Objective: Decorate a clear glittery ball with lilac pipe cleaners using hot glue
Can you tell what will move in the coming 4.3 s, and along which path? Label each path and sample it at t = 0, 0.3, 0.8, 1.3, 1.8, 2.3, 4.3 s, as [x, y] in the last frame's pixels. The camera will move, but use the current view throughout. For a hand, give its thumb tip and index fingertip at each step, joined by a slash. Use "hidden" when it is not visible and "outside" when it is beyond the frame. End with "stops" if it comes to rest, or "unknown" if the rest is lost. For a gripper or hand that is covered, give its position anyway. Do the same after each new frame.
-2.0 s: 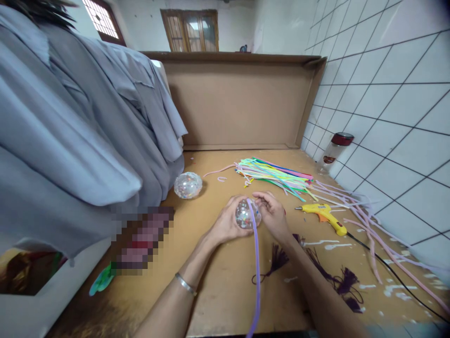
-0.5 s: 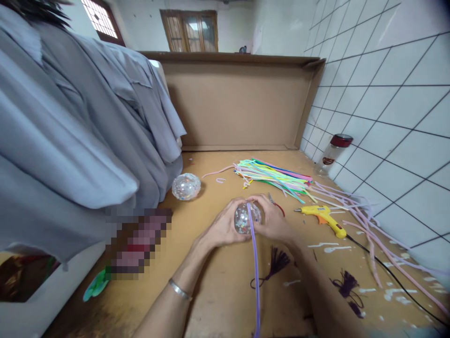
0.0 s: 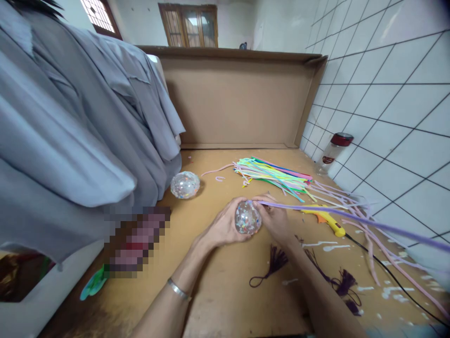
lilac pipe cleaners: [348, 217] [317, 245] [328, 247] [326, 247] [321, 253] [289, 267] [269, 265]

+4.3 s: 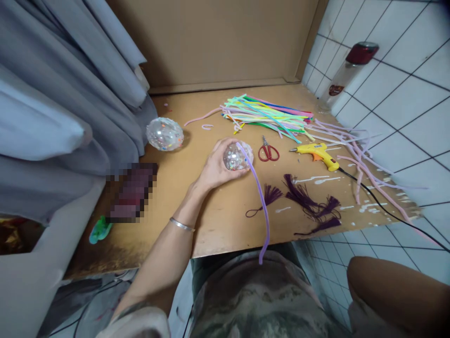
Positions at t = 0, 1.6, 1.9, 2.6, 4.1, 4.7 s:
lilac pipe cleaners: [264, 200] [268, 203] [272, 208] [267, 209] [255, 199] [257, 198]
yellow hot glue gun: [318, 153] [318, 153] [318, 153] [315, 152] [272, 135] [269, 137]
left hand: [247, 172]/[239, 144] [247, 171]/[239, 143] [247, 171]/[240, 144] [247, 171]/[240, 144] [248, 174]/[244, 152] [250, 174]/[246, 156]

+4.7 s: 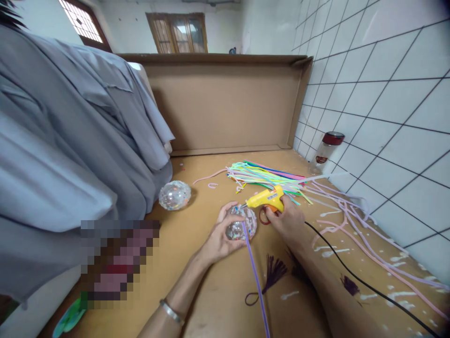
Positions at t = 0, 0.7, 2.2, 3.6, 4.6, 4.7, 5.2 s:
right hand: [269, 206]/[275, 201] [269, 205]/[275, 206] [269, 207]/[276, 209] [270, 208]/[275, 210] [268, 210]/[274, 212] [268, 210]/[273, 212] [272, 209]/[276, 208]

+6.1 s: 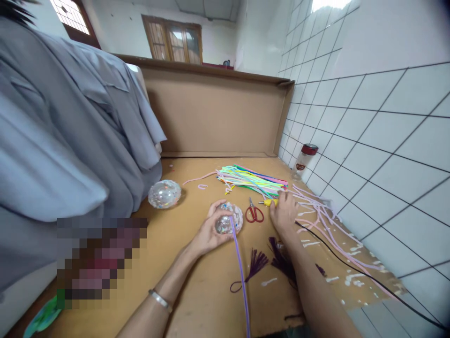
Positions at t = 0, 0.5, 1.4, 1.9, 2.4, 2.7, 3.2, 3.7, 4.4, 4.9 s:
lilac pipe cleaners: [242, 274] [242, 272] [245, 265] [247, 261] [250, 261] [245, 261] [240, 267] [242, 265] [240, 265] [238, 266]
yellow hot glue gun: [271, 202] [279, 206] stops
left hand: [236, 235]/[233, 216] [236, 234]/[232, 215] [234, 236]/[222, 197] [234, 237]/[225, 199] [234, 237]/[226, 200] [233, 236]/[229, 204] [235, 237]/[232, 209] [234, 236]/[233, 211] stops
right hand: [271, 202]/[275, 195] [236, 235]/[228, 233] unknown

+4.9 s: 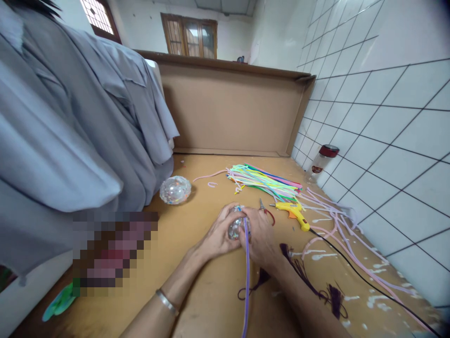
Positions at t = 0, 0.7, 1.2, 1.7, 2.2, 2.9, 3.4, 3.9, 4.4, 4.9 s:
clear glittery ball: [238, 223] [239, 224] [238, 225] [239, 225] [238, 223] [234, 217] [233, 217] [234, 216] [240, 210] [243, 215]
lilac pipe cleaners: [248, 274] [258, 271] [262, 272] [270, 270] [284, 265] [263, 277] [255, 278] [257, 267] [271, 263] [261, 273]
left hand: [242, 239]/[246, 216] [244, 240]/[243, 210] [244, 240]/[245, 211] [245, 247]/[243, 210] [244, 238]/[240, 208] [241, 230]/[232, 203] [242, 231]/[231, 203] [242, 230]/[231, 202] [247, 224]/[240, 197] [247, 230]/[245, 201]
right hand: [241, 226]/[240, 212] [247, 224]/[243, 228] [247, 223]/[243, 227] [246, 220]/[242, 223] [247, 219]/[245, 211] [255, 221]/[250, 209] [256, 238]/[246, 228] [285, 242]/[265, 240] [292, 275]/[272, 268] [294, 286]/[278, 278]

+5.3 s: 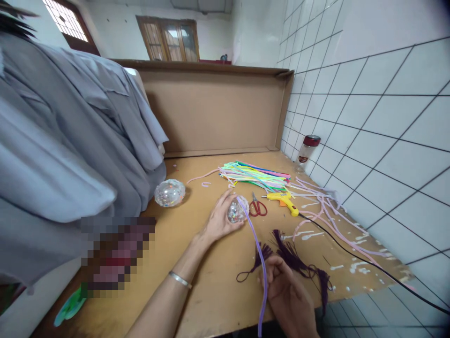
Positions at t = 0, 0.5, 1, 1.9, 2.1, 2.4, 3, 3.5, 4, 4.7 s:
lilac pipe cleaners: [262, 258] [257, 255] [257, 258] [303, 223] [289, 249] [288, 247] [272, 253] [272, 253] [252, 263] [218, 262]
left hand: [243, 222]/[240, 196] [242, 221]/[239, 195] [241, 221]/[237, 196] [240, 228]/[236, 199] [241, 228]/[236, 199] [242, 229]/[235, 198] [241, 230]/[235, 200] [240, 231]/[236, 201] [240, 225]/[232, 198] [239, 224]/[227, 197]
right hand: [285, 265]/[271, 260] [277, 244]/[268, 242] [275, 231]/[265, 228] [241, 205]/[233, 204] [241, 205]/[234, 205] [240, 208]/[233, 207] [238, 209]/[232, 208] [237, 209]/[231, 208] [243, 206]/[237, 200] [281, 200]/[290, 199]

